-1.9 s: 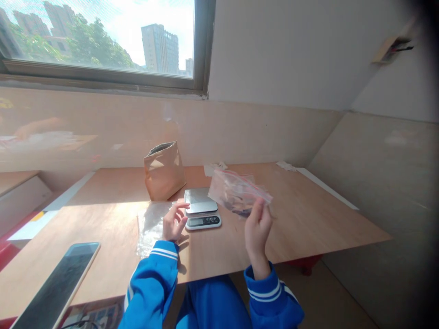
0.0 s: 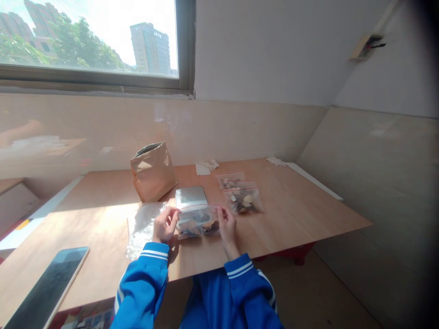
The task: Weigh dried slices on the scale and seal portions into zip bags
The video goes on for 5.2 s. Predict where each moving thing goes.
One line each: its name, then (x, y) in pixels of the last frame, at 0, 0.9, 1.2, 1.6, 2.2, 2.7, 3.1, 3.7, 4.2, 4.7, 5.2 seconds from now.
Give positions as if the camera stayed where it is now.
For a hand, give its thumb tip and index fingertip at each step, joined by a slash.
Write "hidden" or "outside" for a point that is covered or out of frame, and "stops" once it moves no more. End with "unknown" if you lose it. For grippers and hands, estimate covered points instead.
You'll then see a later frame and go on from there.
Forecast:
left hand: (178, 213)/(180, 215) (179, 216)/(180, 216) (178, 215)/(181, 214) (181, 215)/(181, 214) (181, 214)/(181, 214) (182, 215)/(182, 213) (182, 216)/(182, 216) (184, 219)/(182, 216) (186, 215)/(186, 213) (188, 216)/(188, 216) (191, 218)/(191, 216)
right hand: (221, 208)/(217, 210) (221, 209)/(219, 210) (222, 209)/(219, 209) (221, 209)/(218, 210) (223, 209)/(220, 210) (222, 209)/(219, 211) (216, 210)/(215, 211) (216, 211)/(214, 208) (211, 212)/(207, 212) stops

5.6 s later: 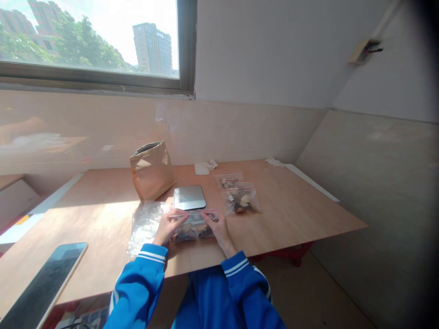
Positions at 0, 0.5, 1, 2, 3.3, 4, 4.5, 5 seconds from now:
clear zip bag of dried slices: (195, 226) (194, 227) (194, 227) (193, 230) (195, 229) (195, 226) (195, 229) (243, 210)
left hand: (188, 216)/(188, 216) (188, 216)/(187, 218) (191, 218)/(191, 216) (191, 218)/(191, 218) (192, 216)/(192, 221) (176, 210)/(189, 218) (171, 209)/(183, 206) (178, 210)/(192, 222)
right hand: (203, 214)/(202, 213) (203, 215)/(202, 216) (201, 217)/(199, 214) (199, 219)/(197, 219) (201, 217)/(198, 218) (215, 210)/(204, 224) (220, 210)/(202, 224) (252, 187)/(252, 196)

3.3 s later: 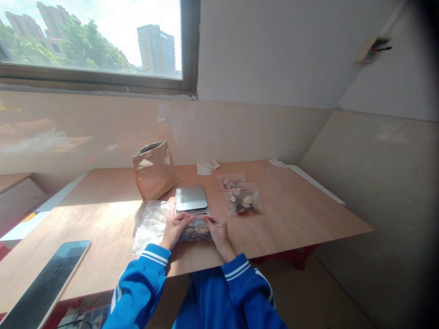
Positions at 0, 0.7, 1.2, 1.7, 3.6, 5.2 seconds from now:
clear zip bag of dried slices: (196, 229) (196, 226) (197, 229) (245, 211) stops
brown paper pouch with red label: (154, 171) (154, 171) (154, 171) (154, 171) (167, 187) (172, 199)
left hand: (194, 216)/(193, 221) (177, 209)/(191, 218) (173, 208)/(185, 206) (180, 210)/(193, 222) (154, 201)/(152, 193) (153, 203)/(152, 194)
right hand: (202, 217)/(199, 218) (216, 211)/(206, 225) (222, 210)/(204, 225) (255, 188)/(254, 196) (177, 205)/(179, 183) unknown

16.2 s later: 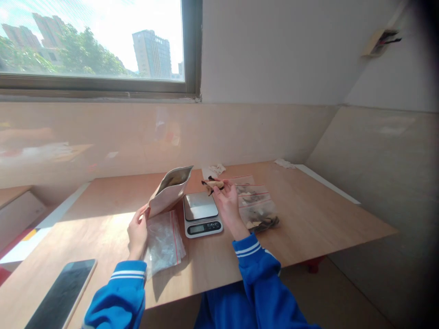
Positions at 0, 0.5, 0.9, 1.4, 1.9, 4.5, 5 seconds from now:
brown paper pouch with red label: (169, 192) (168, 189) (168, 189) (168, 189) (167, 195) (163, 209) (168, 209)
handful of dried slices: (212, 185) (202, 199) (199, 202) (194, 208) (194, 208) hidden hidden
left hand: (147, 212)/(149, 207) (146, 212)/(148, 207) (147, 211)/(148, 207) (146, 211)/(148, 207) (148, 211)/(149, 207) (140, 218)/(145, 207) (142, 217)/(145, 208)
right hand: (216, 187)/(224, 182) (198, 199)/(198, 192) (202, 195)/(200, 192) (209, 199)/(204, 196) (174, 195)/(170, 182) unknown

